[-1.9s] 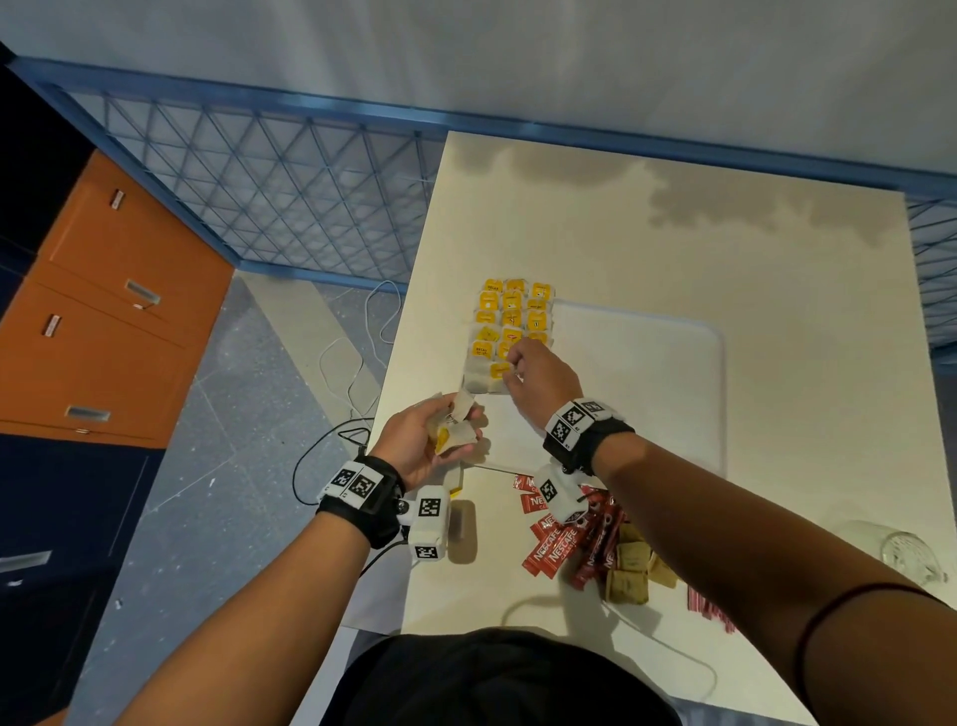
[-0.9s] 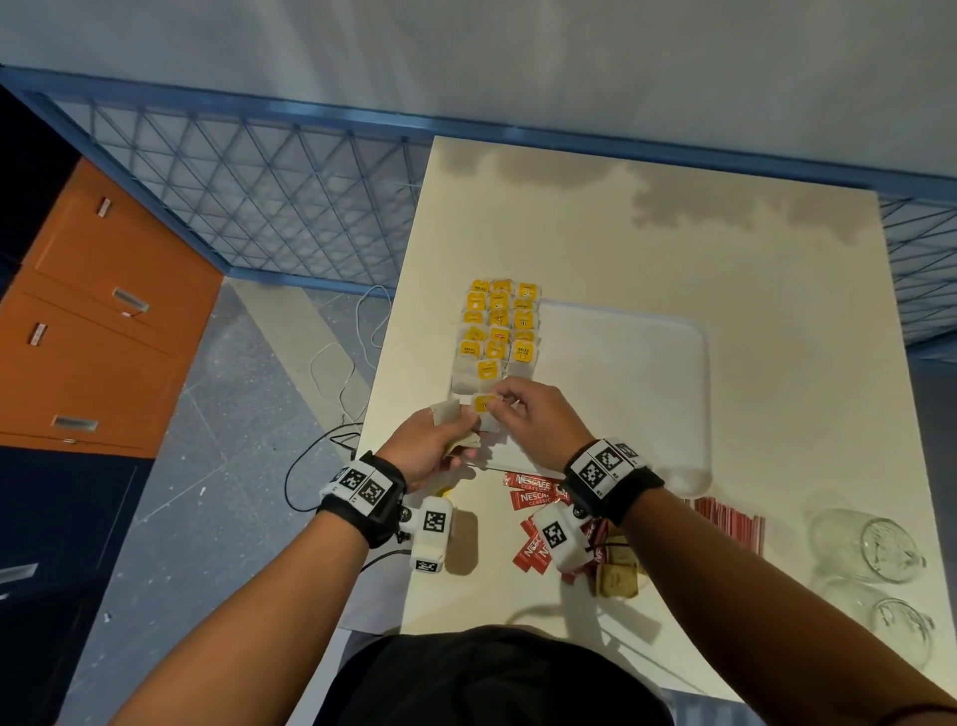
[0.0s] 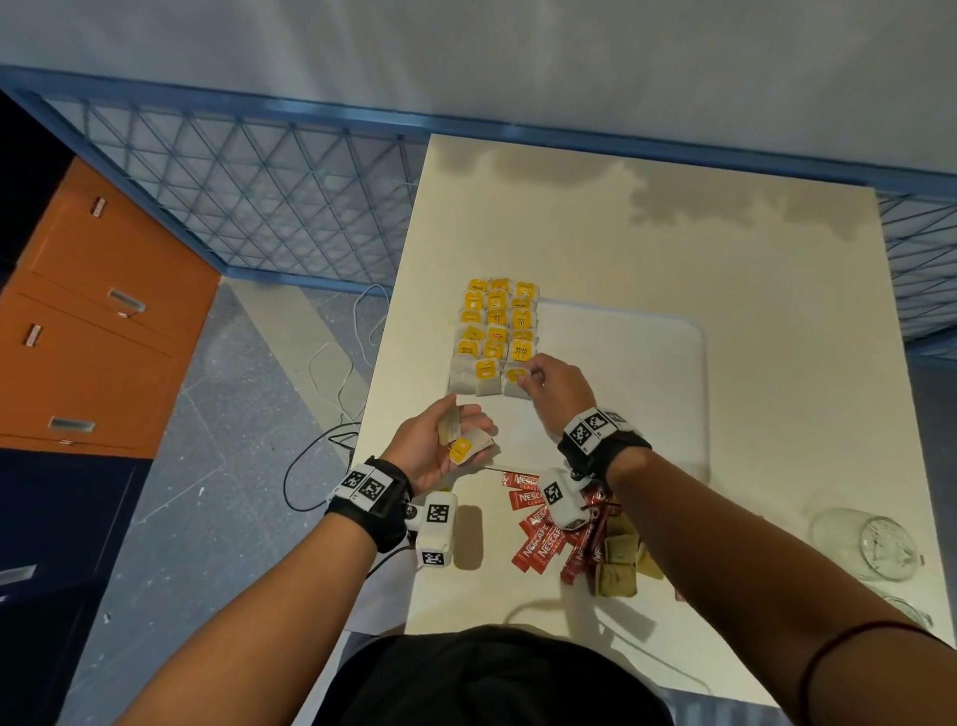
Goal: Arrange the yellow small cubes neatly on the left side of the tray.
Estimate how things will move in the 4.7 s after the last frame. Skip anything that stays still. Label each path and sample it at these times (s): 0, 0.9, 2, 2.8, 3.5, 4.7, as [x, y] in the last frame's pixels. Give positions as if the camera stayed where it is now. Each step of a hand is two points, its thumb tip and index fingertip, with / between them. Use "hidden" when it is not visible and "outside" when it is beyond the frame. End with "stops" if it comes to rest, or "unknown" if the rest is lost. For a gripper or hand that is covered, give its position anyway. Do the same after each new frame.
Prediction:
yellow-tagged tea bag: [468, 446] [468, 453] [485, 428] [487, 428] [463, 394] [463, 384]
yellow-tagged tea bag: [449, 427] [448, 430] [452, 420] [445, 422] [417, 427] [451, 436]
left hand: [456, 397]/[480, 412] [448, 408]/[474, 415] [487, 417]/[493, 426] [471, 415]/[480, 425] [407, 396]/[444, 416] [452, 422]/[451, 428]
right hand: [522, 375]/[523, 377] [471, 456]/[468, 437] [482, 417]/[495, 430] [488, 420]/[493, 420] [465, 392]/[466, 396] [456, 447]/[466, 459]

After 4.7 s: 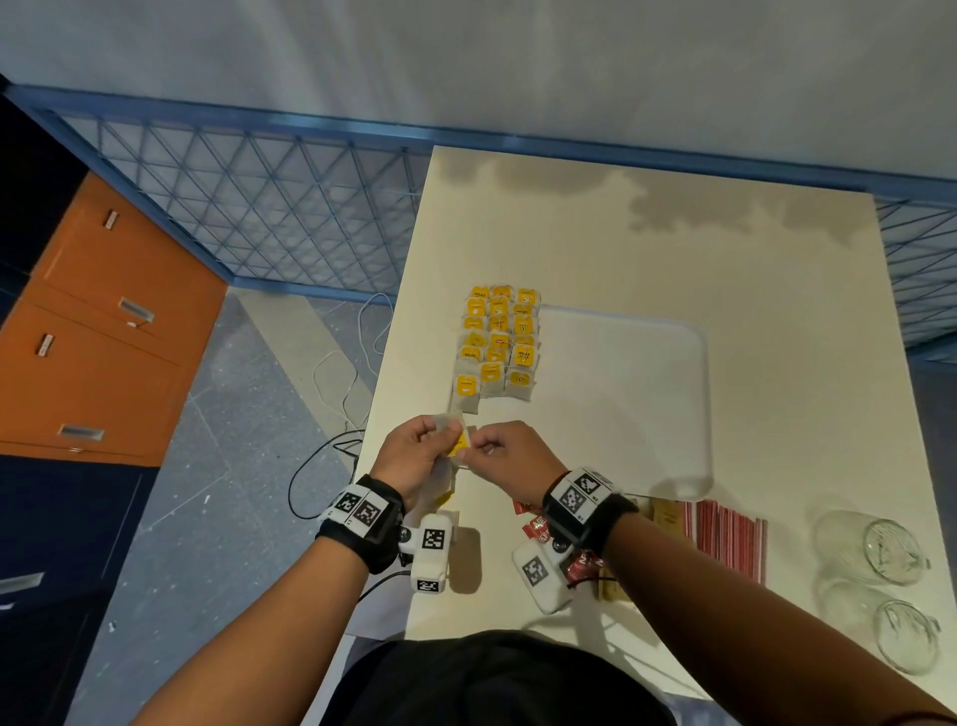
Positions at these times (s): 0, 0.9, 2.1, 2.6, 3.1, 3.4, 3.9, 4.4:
yellow-tagged tea bag: [455, 440] [490, 404] [492, 393] stops
yellow-tagged tea bag: hidden [438, 526] [435, 524] [458, 504] [509, 406] [516, 396] stops
yellow-tagged tea bag: [443, 486] [440, 475] [412, 464] [419, 456] [443, 428] [452, 424] [465, 428] [473, 428]
left hand: [455, 427]/[455, 432] [436, 475]/[431, 459] [419, 470]/[407, 476] [417, 466]/[427, 455] [445, 431]/[444, 421] [454, 417]/[458, 419] [467, 424]/[461, 409] [467, 409]/[471, 407]
right hand: [459, 451]/[469, 463] [493, 402]/[493, 400] [439, 526]/[449, 509] [467, 499]/[473, 501] [519, 419]/[523, 425] [525, 410]/[530, 426] [506, 406]/[514, 408] [489, 435]/[491, 435]

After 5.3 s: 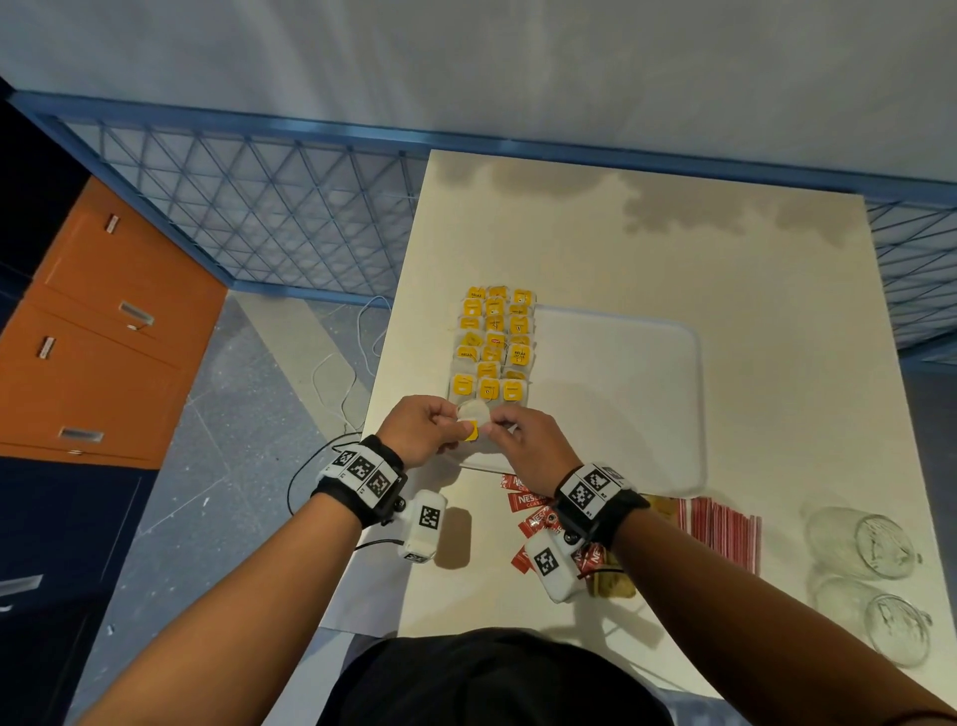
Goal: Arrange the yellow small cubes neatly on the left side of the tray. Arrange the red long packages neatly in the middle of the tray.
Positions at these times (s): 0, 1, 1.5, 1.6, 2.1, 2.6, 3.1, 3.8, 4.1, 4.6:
yellow-tagged tea bag: [473, 422] [460, 407] stops
bunch of red Nescafe sticks: [531, 518] [531, 518] [531, 518] [531, 518] [581, 572] [661, 591] [701, 598] [702, 591] [728, 603] [855, 672]
left hand: [470, 428]/[462, 429] [455, 410]/[444, 405] [461, 411]/[446, 395] [466, 413]/[454, 401] [530, 509]/[522, 485] [561, 543]/[561, 501] [564, 539]/[553, 492] [553, 517]/[555, 521] [552, 508]/[549, 507] [563, 514]/[561, 520]
right hand: [484, 422]/[484, 426] [487, 434]/[483, 418] [534, 426]/[520, 421] [541, 426]/[527, 421] [574, 481]/[566, 455] [609, 535]/[582, 509] [607, 537]/[585, 504] [596, 521]/[591, 506] [605, 509]/[600, 509] [625, 511]/[624, 511]

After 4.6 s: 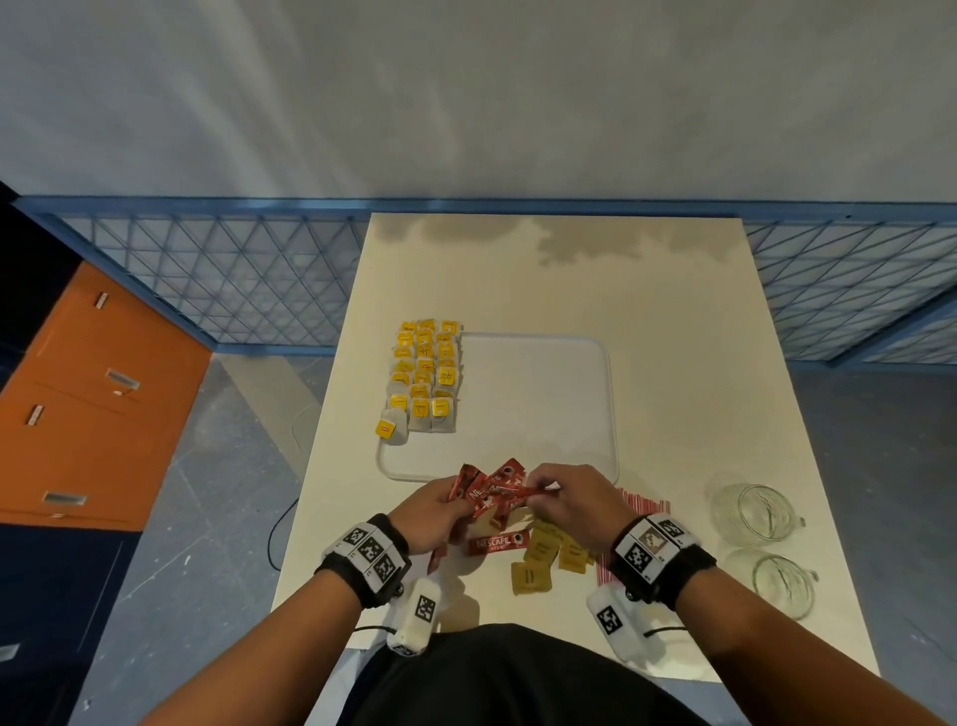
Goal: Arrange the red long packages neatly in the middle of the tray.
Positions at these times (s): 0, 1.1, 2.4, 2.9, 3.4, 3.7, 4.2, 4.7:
bunch of red Nescafe sticks: [481, 494] [456, 495] [455, 460] [437, 414] [421, 357] [415, 343] [413, 349] [424, 350]
red Nescafe stick: hidden [507, 511] [512, 447] [493, 403] [480, 346] [483, 330] stops
red Nescafe stick: hidden [531, 499] [565, 444] [544, 407] [528, 357] [527, 335] [524, 335] [511, 342]
red Nescafe stick: hidden [480, 469] [482, 417] [464, 383] [442, 337] [433, 328] [431, 335] [447, 334]
left hand: [473, 505]/[476, 513] [468, 492]/[464, 508] [477, 445]/[478, 458] [459, 409]/[458, 425] [440, 360]/[444, 376] [428, 348]/[431, 364] [427, 355]/[431, 369] [442, 354]/[448, 365]
right hand: [528, 498]/[527, 498] [523, 513]/[530, 504] [541, 439]/[541, 459] [528, 397]/[526, 416] [516, 354]/[511, 361] [511, 335]/[509, 340] [507, 334]/[508, 345] [515, 327]/[505, 338]

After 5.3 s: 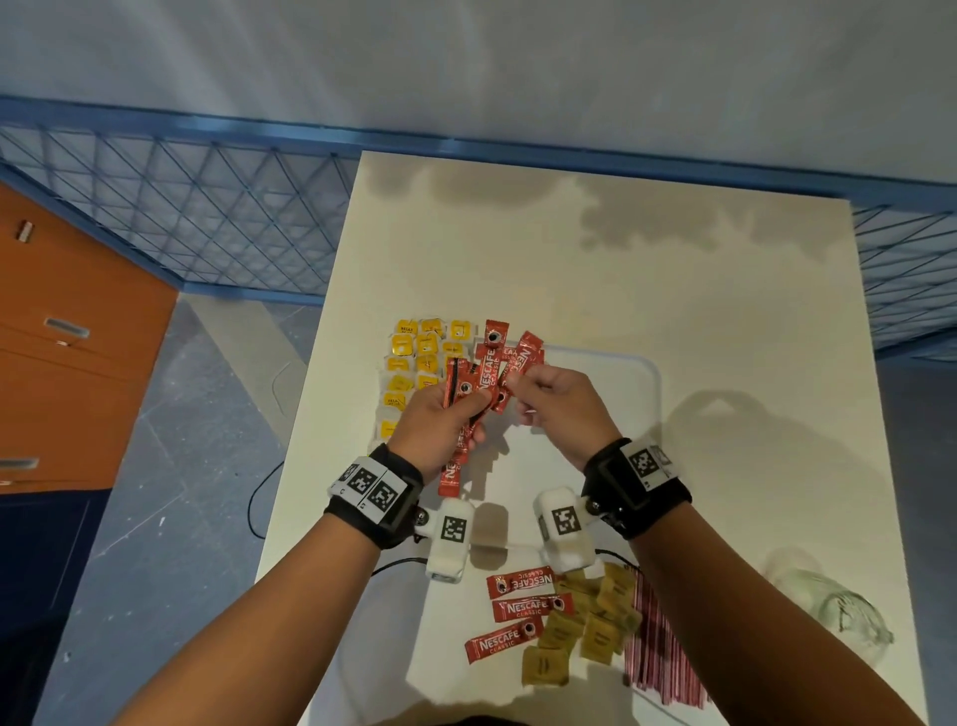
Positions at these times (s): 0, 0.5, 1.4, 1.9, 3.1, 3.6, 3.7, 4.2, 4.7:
bunch of red Nescafe sticks: [458, 401] [445, 388] [427, 369] [440, 371] [445, 399] [468, 400] [464, 395] [437, 375] [434, 358]
red Nescafe stick: [489, 356] [479, 345] [474, 360] [491, 390] [505, 386] stops
red Nescafe stick: hidden hidden hidden hidden hidden hidden [443, 465] [447, 439] [474, 405]
red Nescafe stick: hidden hidden hidden hidden hidden [472, 432] [481, 423] [538, 449] [526, 465]
left hand: [487, 391]/[492, 408] [469, 374]/[477, 389] [448, 384]/[439, 388] [459, 404]/[452, 393] [461, 375]/[464, 392] [502, 410]/[500, 403] [493, 393]/[496, 398] [452, 337]/[458, 378] [441, 321]/[477, 366]
right hand: [510, 375]/[516, 400] [517, 379]/[499, 369] [538, 369]/[539, 374] [532, 361]/[528, 370] [533, 380]/[544, 379] [500, 386]/[495, 398] [509, 383]/[504, 393] [509, 397]/[507, 413] [477, 416]/[480, 433]

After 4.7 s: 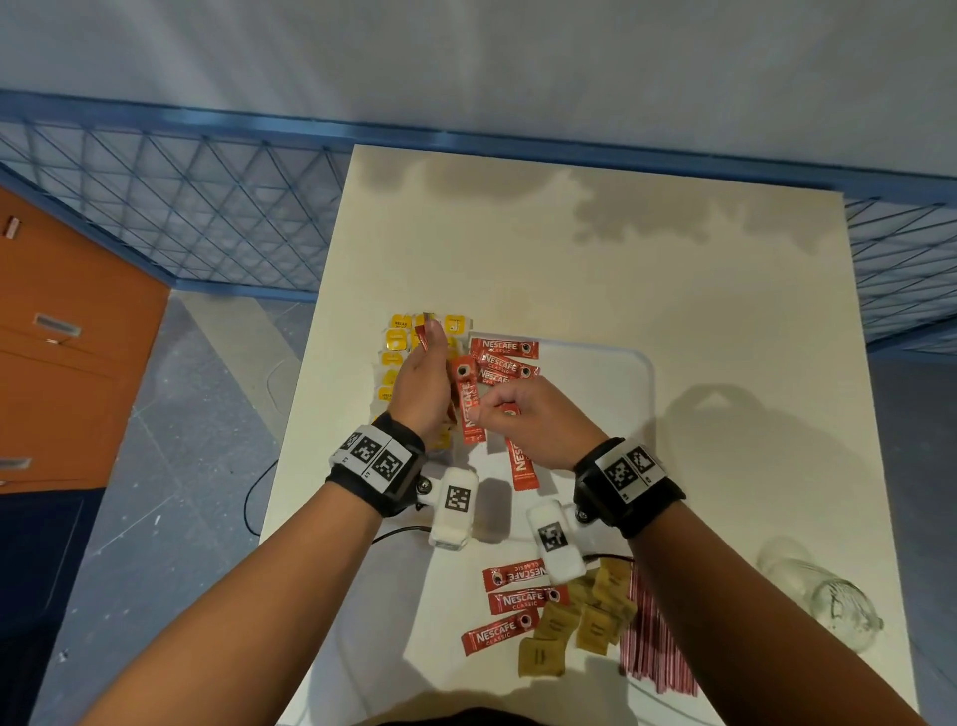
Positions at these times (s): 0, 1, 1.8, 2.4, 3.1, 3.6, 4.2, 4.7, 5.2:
bunch of red Nescafe sticks: [428, 352] [461, 369] [478, 360] [469, 360] [450, 380] [444, 386] [427, 425] [459, 452] [453, 439]
red Nescafe stick: [468, 398] [495, 397] [501, 388] stops
red Nescafe stick: [520, 458] [521, 420] [499, 404] stops
red Nescafe stick: hidden hidden hidden hidden [501, 382] [497, 401] [494, 417] stops
left hand: [435, 314]/[471, 360] [463, 389]/[454, 402] [473, 372]/[461, 376] [486, 396]/[472, 392] [465, 372]/[472, 402] [470, 401]/[475, 387] [428, 425]/[452, 410] [472, 442]/[491, 441] [466, 433]/[481, 453]
right hand: [472, 410]/[474, 426] [543, 397]/[530, 400] [507, 404]/[508, 402] [504, 378]/[507, 366] [540, 389]/[534, 378] [531, 400]/[532, 390] [519, 411]/[517, 409] [501, 410]/[492, 411] [503, 436]/[498, 439]

